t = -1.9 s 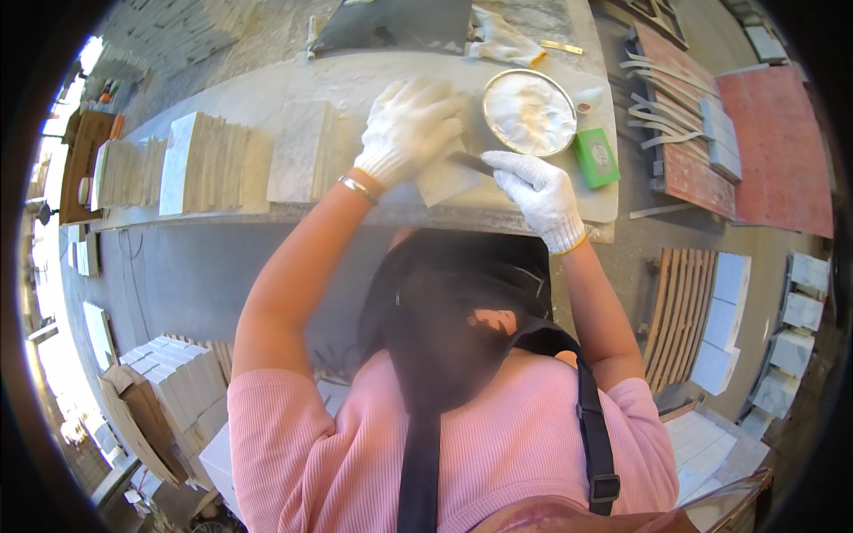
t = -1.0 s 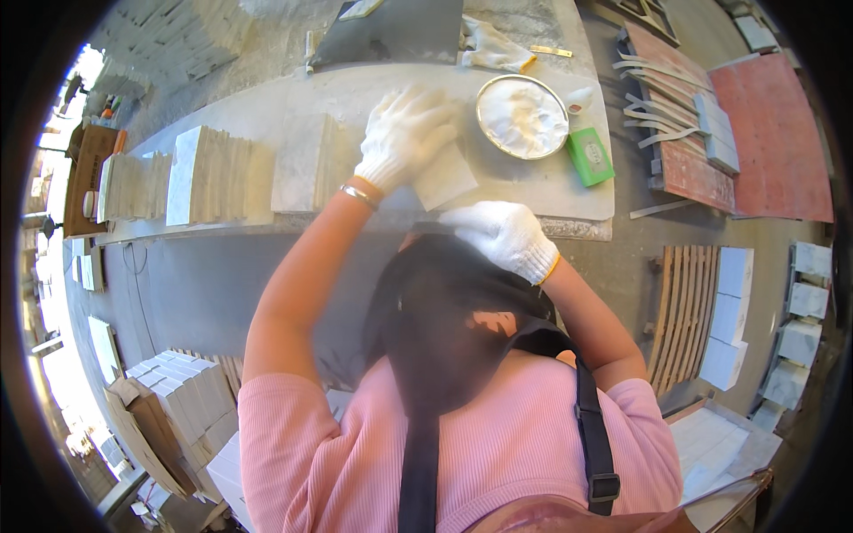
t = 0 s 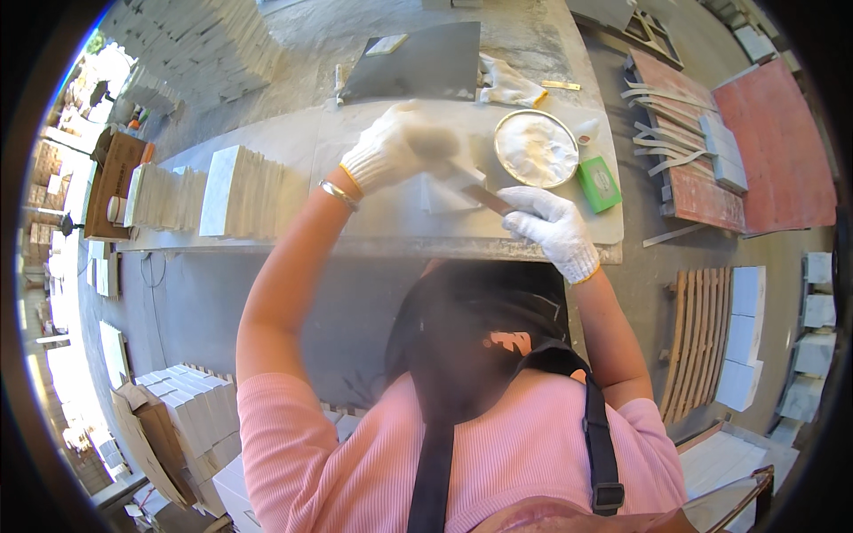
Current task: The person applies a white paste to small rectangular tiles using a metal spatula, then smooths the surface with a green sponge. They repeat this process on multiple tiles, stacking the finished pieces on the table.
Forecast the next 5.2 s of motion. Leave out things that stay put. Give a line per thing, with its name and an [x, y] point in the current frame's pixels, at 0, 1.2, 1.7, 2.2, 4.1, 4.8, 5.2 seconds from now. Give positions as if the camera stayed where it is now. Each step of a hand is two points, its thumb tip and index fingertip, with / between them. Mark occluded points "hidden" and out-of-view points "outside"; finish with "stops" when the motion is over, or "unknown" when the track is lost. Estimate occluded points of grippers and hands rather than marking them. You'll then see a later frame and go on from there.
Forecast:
metal spatula blade: [488, 200] [473, 189] [470, 191] [474, 193] [484, 180] [491, 181] [498, 178]
white speckled marble tile: [443, 163] [452, 174] [450, 175] [452, 173] [455, 175] [463, 174] [466, 174]
left hand: [436, 167]/[442, 151] [444, 177]/[454, 164] stops
right hand: [508, 219]/[503, 189] [503, 189]/[488, 177] [498, 191]/[482, 175] [498, 193]/[481, 178] [515, 198]/[502, 177] [509, 207]/[502, 182] [514, 207]/[511, 179]

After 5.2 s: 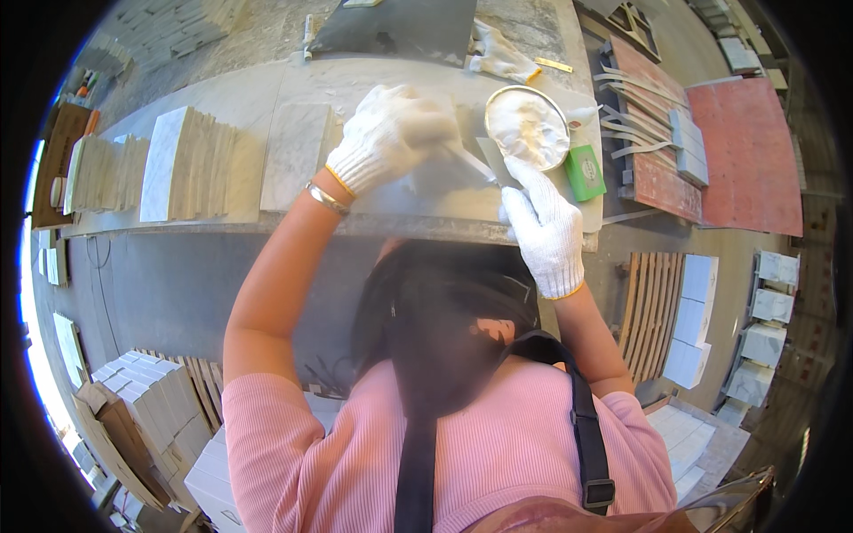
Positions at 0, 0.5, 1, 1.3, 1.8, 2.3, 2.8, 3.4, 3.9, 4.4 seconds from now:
metal spatula blade: [493, 159] [472, 152] [491, 157] [480, 155] [490, 185] [470, 207] [480, 160] [472, 157] [478, 165] [482, 157]
white speckled marble tile: [453, 149] [448, 148] [452, 151] [445, 150] [432, 174] [433, 172] [442, 172] [429, 177] [434, 178] [436, 171]
left hand: [427, 145]/[445, 137] [426, 145]/[444, 136] [429, 147]/[443, 138] [421, 150]/[439, 140] [428, 210]/[434, 163] [431, 209]/[434, 147] [435, 208]/[454, 149] [424, 209]/[439, 147] [433, 206]/[443, 147] [433, 203]/[448, 146]
right hand: [508, 193]/[507, 161] [489, 186]/[490, 156] [502, 188]/[503, 156] [496, 190]/[500, 155] [505, 204]/[500, 181] [490, 221]/[484, 199] [482, 174]/[474, 154] [478, 178]/[465, 157] [482, 190]/[470, 168] [492, 179]/[486, 156]

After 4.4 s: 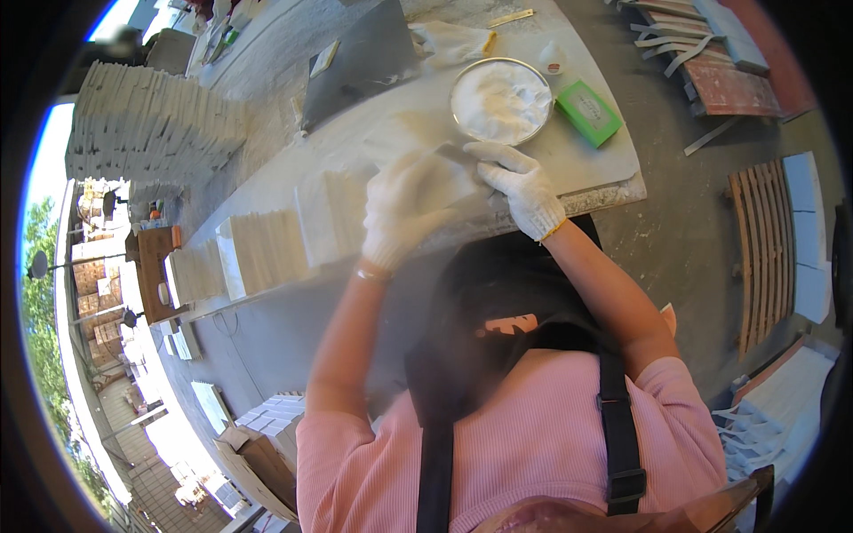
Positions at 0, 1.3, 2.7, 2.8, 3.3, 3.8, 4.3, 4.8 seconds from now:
metal spatula blade: [457, 156] [524, 123] stops
green sponge block: [588, 113] [563, 97] [655, 166] [659, 169] [648, 171] [642, 159] [645, 159] [659, 169]
white speckled marble tile: [433, 184] [437, 175] [611, 169] stops
left hand: [446, 212]/[431, 159] [433, 183]/[434, 159] [617, 196]/[619, 152] [612, 205]/[617, 157] stops
right hand: [485, 169]/[470, 150] [546, 110]/[553, 83] [673, 163]/[660, 145] [673, 166]/[665, 145] [652, 168]/[659, 141] [649, 159]/[655, 138] [650, 158]/[656, 134] [666, 165]/[664, 142]

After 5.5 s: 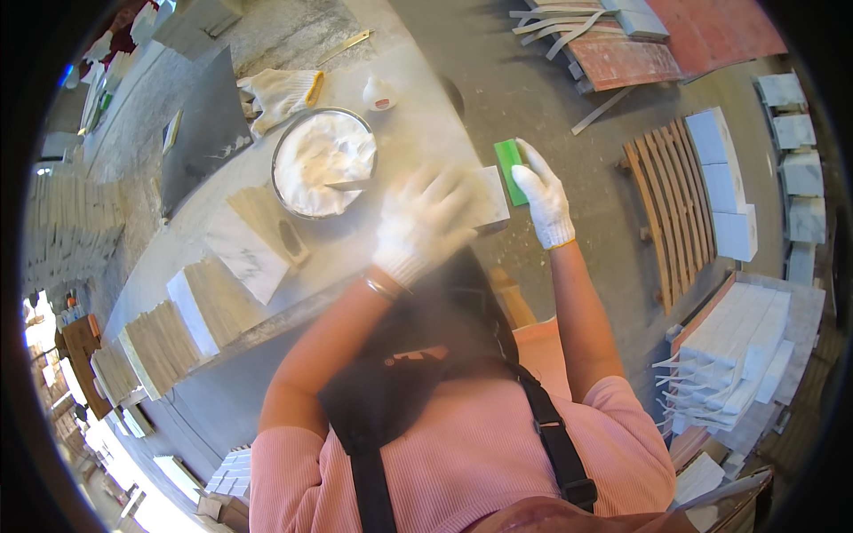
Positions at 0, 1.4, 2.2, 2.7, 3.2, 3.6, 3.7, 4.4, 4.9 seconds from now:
green sponge block: [512, 172] [510, 190] [523, 207] [521, 201] [521, 214] [519, 210] [516, 207] [528, 197] [525, 220]
left hand: [467, 235]/[468, 186] [469, 235]/[469, 188] [474, 216]/[471, 160] [484, 218]/[483, 159] stops
right hand: [515, 167]/[518, 143] [508, 193]/[520, 155] [535, 201]/[514, 173] [521, 206]/[521, 169] [520, 222]/[524, 177] [518, 222]/[522, 178] [513, 221]/[521, 175] [530, 200]/[524, 166] [526, 225]/[524, 182]

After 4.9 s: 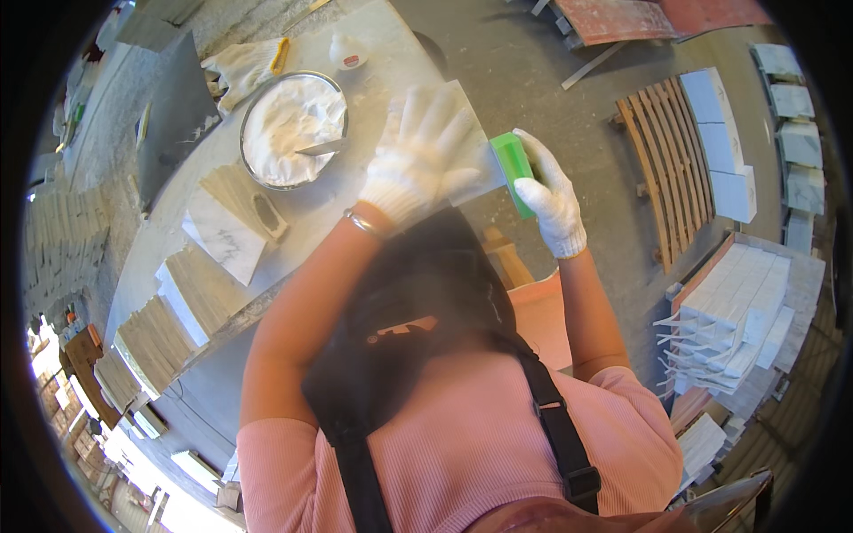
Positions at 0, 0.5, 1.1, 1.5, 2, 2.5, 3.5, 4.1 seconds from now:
green sponge block: [514, 173] [507, 170] [502, 144] [500, 143] [494, 131] [419, 50] [406, 72] [406, 72]
white speckled marble tile: [453, 145] [451, 144] [455, 144] [454, 144] [451, 145] [444, 157] [449, 164] [469, 230]
left hand: [471, 175]/[468, 112] [471, 174]/[468, 111] [474, 174]/[471, 113] [472, 173]/[471, 113] [470, 172]/[470, 108] [468, 181]/[455, 118] [453, 182]/[445, 131] [462, 236]/[479, 178]
right hand: [516, 178]/[512, 134] [503, 186]/[511, 137] [506, 151]/[503, 116] [495, 158]/[506, 114] [489, 144]/[503, 101] [412, 55]/[442, 23] [513, 198]/[509, 193] [501, 235]/[495, 234]

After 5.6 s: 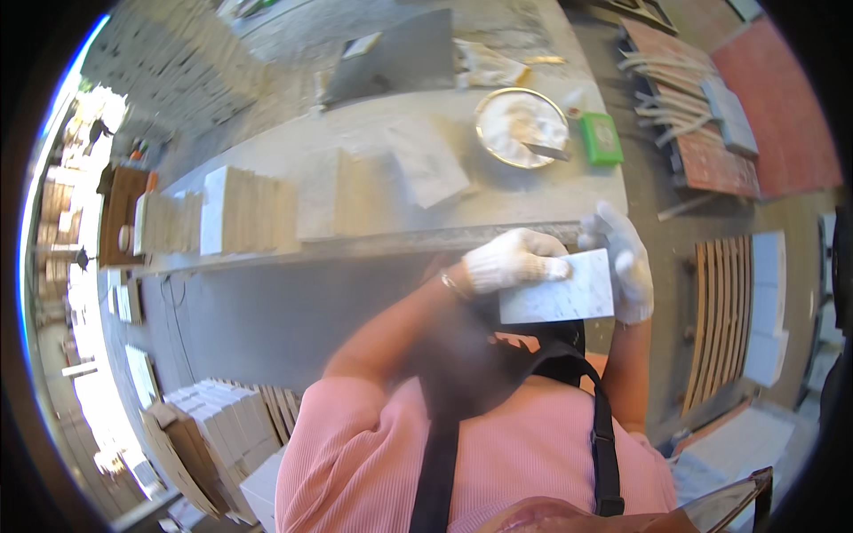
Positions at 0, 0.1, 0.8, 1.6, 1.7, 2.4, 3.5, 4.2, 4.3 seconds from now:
white speckled marble tile: [556, 288] [554, 284] [301, 205] [310, 194] stops
white marble tile with grey veins: [426, 163] [426, 163] [426, 163] [430, 159] [429, 159] [440, 196] [452, 239] [475, 249] [475, 248]
left hand: [566, 273]/[562, 273] [568, 272]/[565, 270] [317, 180]/[321, 169] [419, 205]/[414, 193] [419, 206]/[415, 194] [444, 248]/[445, 234] [435, 248]/[458, 228] [420, 217]/[474, 219] [416, 215]/[475, 218]
right hand: [621, 257]/[593, 207] [622, 276]/[590, 213] [595, 229]/[585, 212] [472, 192]/[473, 170] [473, 194]/[473, 173] [466, 232]/[464, 221] [490, 248]/[483, 233] [494, 191]/[498, 183] [492, 200]/[501, 180]

